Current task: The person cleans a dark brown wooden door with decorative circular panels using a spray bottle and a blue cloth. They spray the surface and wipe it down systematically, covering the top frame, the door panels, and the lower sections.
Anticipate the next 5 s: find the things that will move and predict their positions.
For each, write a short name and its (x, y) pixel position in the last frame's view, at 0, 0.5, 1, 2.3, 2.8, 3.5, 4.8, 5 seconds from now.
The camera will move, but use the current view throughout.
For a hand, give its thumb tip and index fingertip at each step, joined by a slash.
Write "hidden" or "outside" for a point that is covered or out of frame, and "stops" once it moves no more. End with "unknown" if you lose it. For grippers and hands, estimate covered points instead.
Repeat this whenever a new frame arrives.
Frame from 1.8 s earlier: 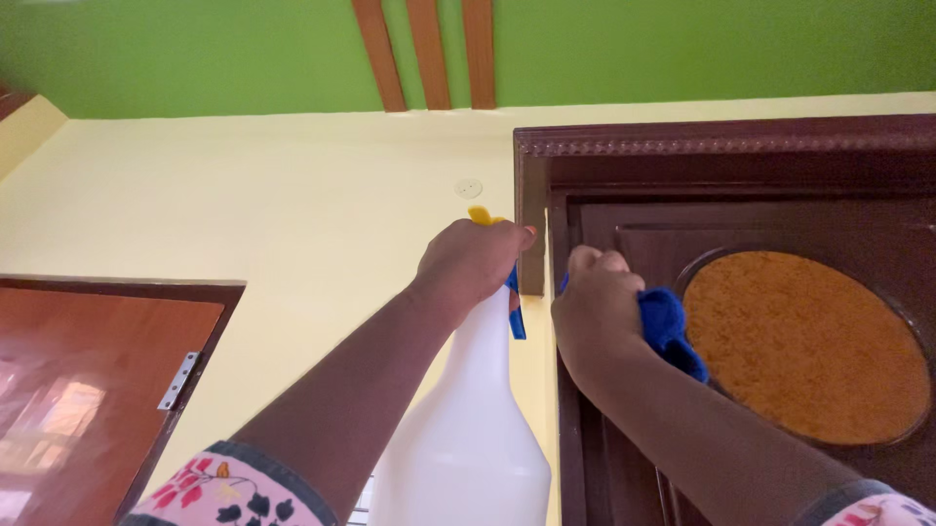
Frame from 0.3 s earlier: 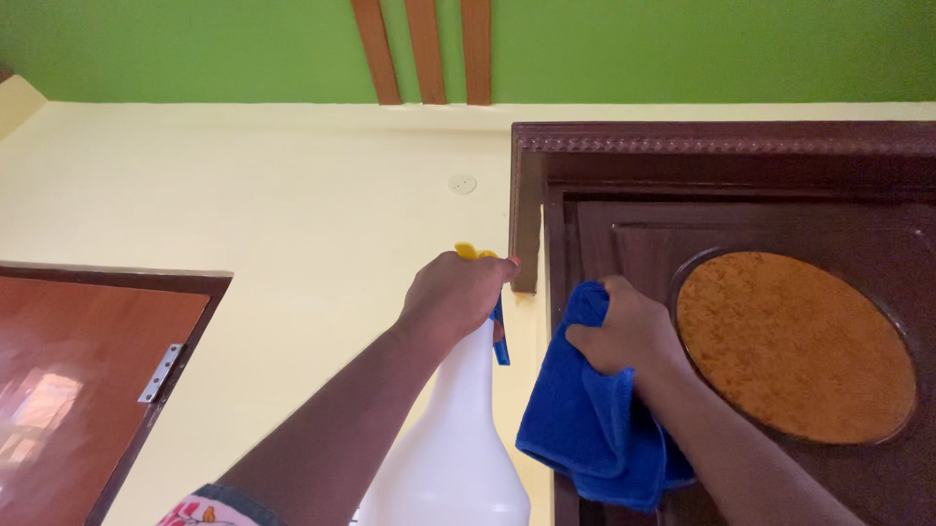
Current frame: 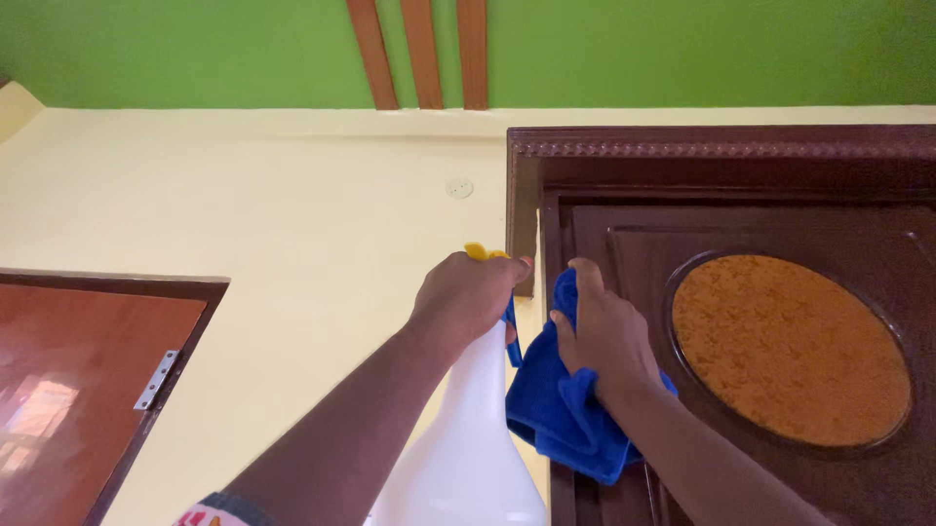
white spray bottle with yellow and blue trigger: (468, 435) (453, 432) (431, 427) (426, 402) (415, 401) (425, 396) (416, 414) (418, 418)
blue cloth: (573, 392) (563, 335) (553, 316) (560, 233) (556, 265) (545, 336) (571, 226) (571, 227)
left hand: (527, 259)/(510, 303) (511, 262)/(494, 298) (495, 261)/(479, 306) (485, 252)/(472, 297) (471, 263)/(448, 309) (477, 267)/(457, 316) (475, 283)/(451, 335) (477, 284)/(453, 331)
right hand: (558, 316)/(578, 264) (545, 269)/(556, 242) (532, 322)/(571, 259) (553, 227)/(570, 186) (554, 255)/(569, 217) (542, 329)/(559, 279) (564, 215)/(581, 178) (567, 212)/(585, 171)

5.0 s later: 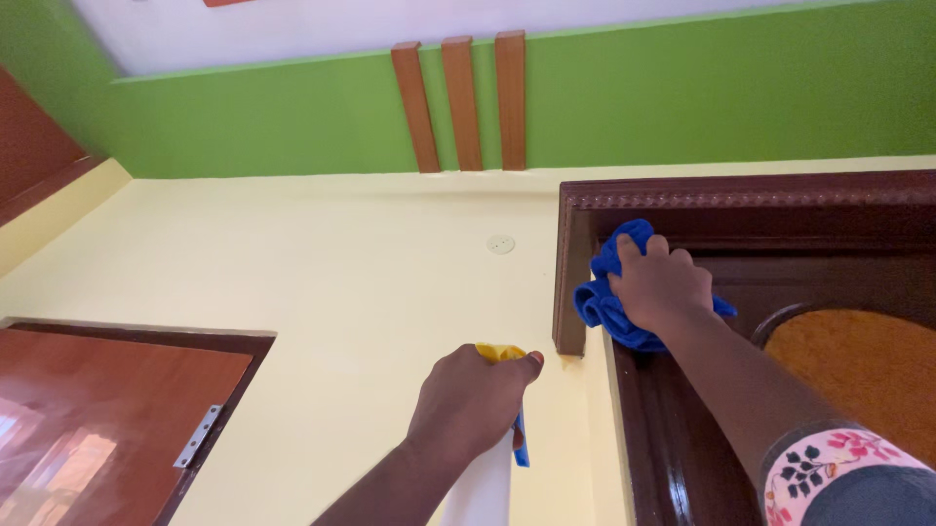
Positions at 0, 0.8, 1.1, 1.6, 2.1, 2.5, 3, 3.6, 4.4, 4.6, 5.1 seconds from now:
white spray bottle with yellow and blue trigger: (480, 497) (488, 524) outside outside outside outside outside outside outside outside outside
blue cloth: (614, 289) (631, 341) (630, 363) (639, 416) (632, 463) (628, 524) outside outside outside outside outside
left hand: (535, 358)/(510, 404) (544, 370)/(519, 421) (541, 384)/(519, 432) (550, 401)/(525, 446) (555, 424)/(531, 475) (548, 448)/(522, 499) (554, 483)/outside (571, 511)/outside (593, 518)/outside outside outside
right hand: (610, 275)/(626, 235) (628, 332)/(638, 291) (625, 355)/(635, 306) (632, 409)/(648, 358) (621, 452)/(643, 396) (615, 513)/(635, 446) outside/(640, 525) outside outside/(672, 497) outside/(686, 521) outside

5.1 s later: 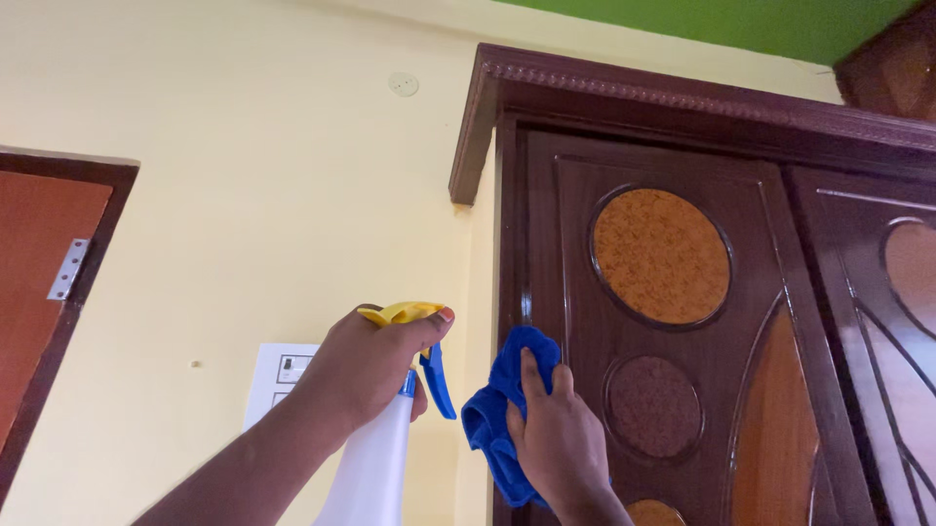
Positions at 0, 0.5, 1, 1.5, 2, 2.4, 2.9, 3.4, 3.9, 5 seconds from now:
white spray bottle with yellow and blue trigger: (369, 482) outside outside outside outside outside outside outside outside outside
blue cloth: (510, 412) (558, 463) (603, 473) (599, 470) (608, 457) (615, 487) outside outside (601, 432) (635, 503)
left hand: (451, 308)/(418, 349) (509, 343)/(480, 381) (556, 369)/(535, 397) (571, 415)/(545, 441) (539, 441)/(523, 438) (540, 440)/(518, 446) (541, 463)/(521, 479) (548, 488)/(527, 515) (538, 493)/(520, 505) (563, 500)/(517, 516)
right hand: (511, 408)/(531, 346) (559, 463)/(576, 395) (599, 470)/(614, 406) (597, 469)/(611, 407) (602, 455)/(621, 398) (609, 491)/(624, 425) outside/(639, 506) outside (589, 435)/(614, 377) (633, 515)/(659, 454)

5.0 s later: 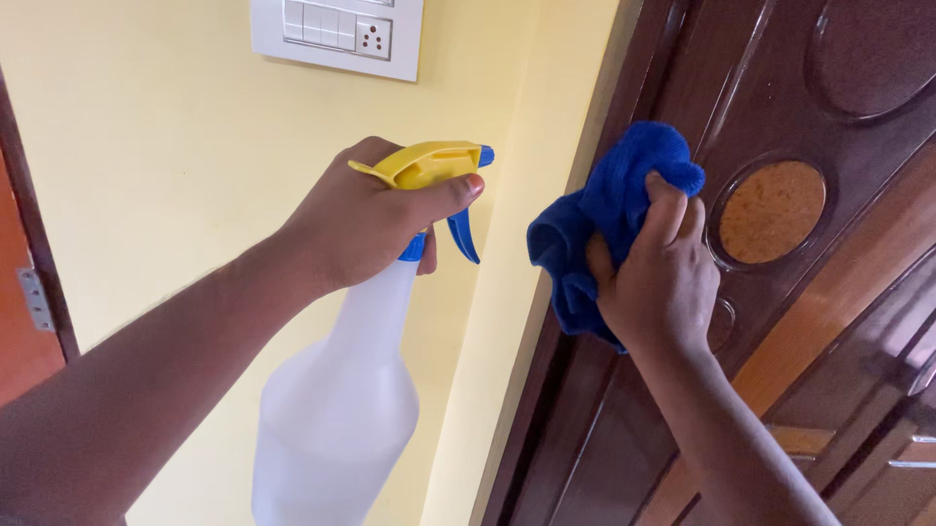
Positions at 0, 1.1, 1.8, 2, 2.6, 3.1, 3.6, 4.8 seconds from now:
white spray bottle with yellow and blue trigger: (358, 351) (393, 348) (439, 371) (452, 385) (468, 430) (518, 516) outside outside
blue cloth: (604, 226) (617, 291) (630, 311) (638, 324) (651, 353) (672, 430) (653, 508) (755, 441)
left hand: (478, 186)/(430, 197) (480, 181)/(484, 188) (525, 233)/(529, 240) (528, 244)/(534, 250) (558, 295)/(557, 303) (630, 373)/(619, 392) (662, 418)/(649, 437) (679, 440)/(660, 465)
right hand: (598, 238)/(662, 178) (604, 313)/(671, 264) (616, 335)/(685, 289) (618, 345)/(688, 301) (631, 371)/(706, 332) (645, 460)/(725, 424) outside/(704, 502) (727, 468)/(842, 408)

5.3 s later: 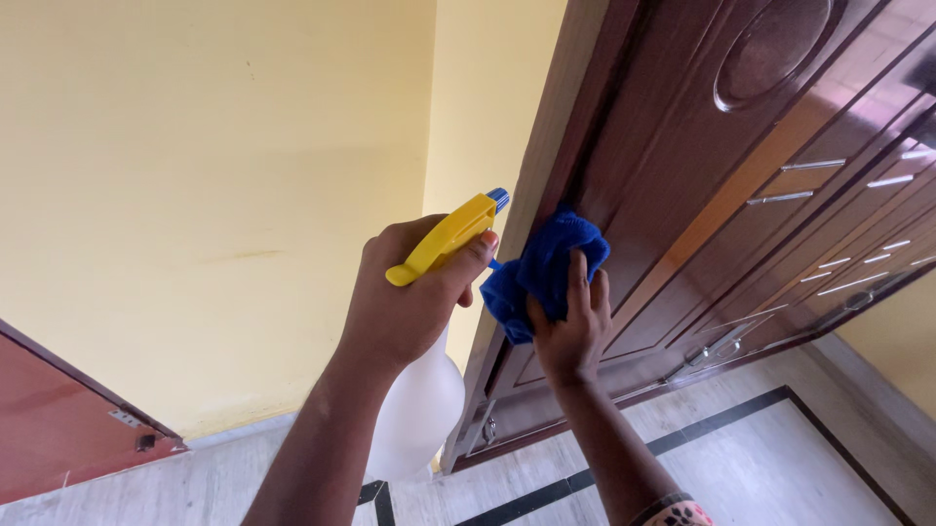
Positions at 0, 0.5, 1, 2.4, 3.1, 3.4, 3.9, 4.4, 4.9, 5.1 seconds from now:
white spray bottle with yellow and blue trigger: (424, 358) (425, 369) (429, 371) (405, 414) (403, 403) (389, 405) (386, 416) (403, 409) (418, 391) (429, 384)
blue cloth: (541, 273) (516, 334) (511, 350) (491, 389) (484, 362) (489, 358) (488, 361) (493, 351) (477, 302) (475, 273)
left hand: (491, 235)/(492, 258) (486, 252)/(489, 267) (479, 256)/(485, 271) (432, 291)/(441, 303) (415, 295)/(424, 300) (411, 309)/(416, 308) (411, 338)/(409, 319) (424, 328)/(426, 314) (439, 312)/(442, 309) (451, 311)/(451, 298)
right hand: (531, 297)/(581, 248) (508, 356)/(543, 313) (530, 322)/(551, 317) (506, 353)/(535, 335) (489, 329)/(516, 311) (492, 325)/(514, 310) (492, 326)/(517, 312) (496, 318)/(516, 310) (477, 273)/(496, 270) (479, 240)/(500, 240)

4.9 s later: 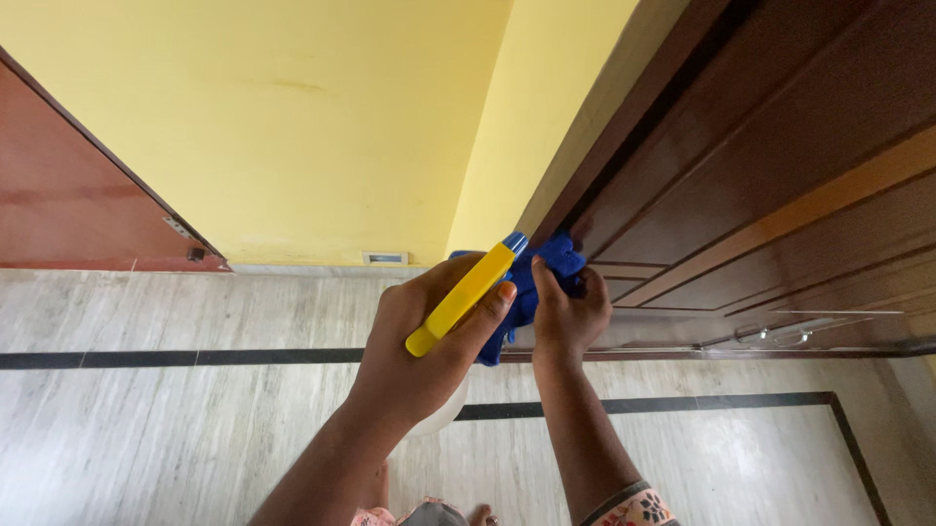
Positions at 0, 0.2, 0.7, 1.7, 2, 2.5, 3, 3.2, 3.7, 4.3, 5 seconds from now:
white spray bottle with yellow and blue trigger: (445, 351) (457, 350) (465, 361) (401, 389) (365, 404) (379, 383) (399, 336) (395, 320) (451, 285) (478, 244) (554, 235)
blue cloth: (524, 288) (542, 262) (551, 275) (490, 345) (489, 363) (522, 382) (539, 378) (541, 365) (588, 311) (634, 272) (735, 269)
left hand: (508, 291)/(506, 286) (520, 296)/(520, 281) (523, 309)/(522, 294) (437, 321)/(437, 303) (402, 335)/(404, 314) (412, 323)/(415, 308) (448, 275)/(452, 264) (446, 256)/(455, 250) (540, 220)/(533, 232) (569, 196)/(566, 194) (633, 215)/(634, 204)
right hand: (541, 261)/(558, 268) (565, 233)/(584, 245) (568, 245)/(588, 253) (521, 321)/(535, 322) (518, 333)/(536, 342) (541, 358)/(565, 358) (562, 356)/(587, 359) (563, 348)/(588, 350) (621, 296)/(650, 305) (690, 258)/(706, 272) (789, 264)/(808, 275)

